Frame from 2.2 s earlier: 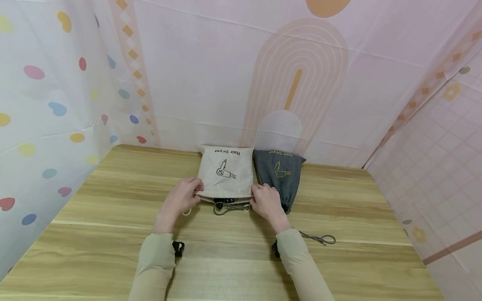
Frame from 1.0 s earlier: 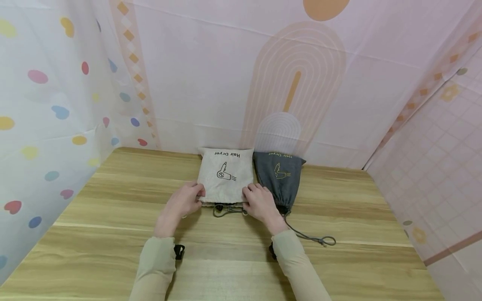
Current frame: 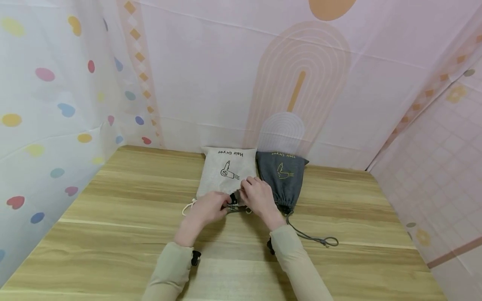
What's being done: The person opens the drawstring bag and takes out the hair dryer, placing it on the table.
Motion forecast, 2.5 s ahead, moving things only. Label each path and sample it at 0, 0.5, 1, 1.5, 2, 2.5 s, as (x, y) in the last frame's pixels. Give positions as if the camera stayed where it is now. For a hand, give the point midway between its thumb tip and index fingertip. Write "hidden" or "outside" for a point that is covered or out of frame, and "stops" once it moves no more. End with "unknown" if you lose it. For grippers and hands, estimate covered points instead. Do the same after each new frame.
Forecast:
left hand: (217, 206) (211, 195) (216, 195) stops
right hand: (231, 188) (230, 187) (230, 191) (235, 192) (235, 197) (234, 199)

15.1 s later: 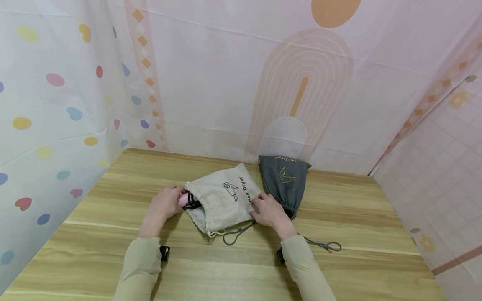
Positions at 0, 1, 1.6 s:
right hand: (239, 207) (242, 206) (239, 185)

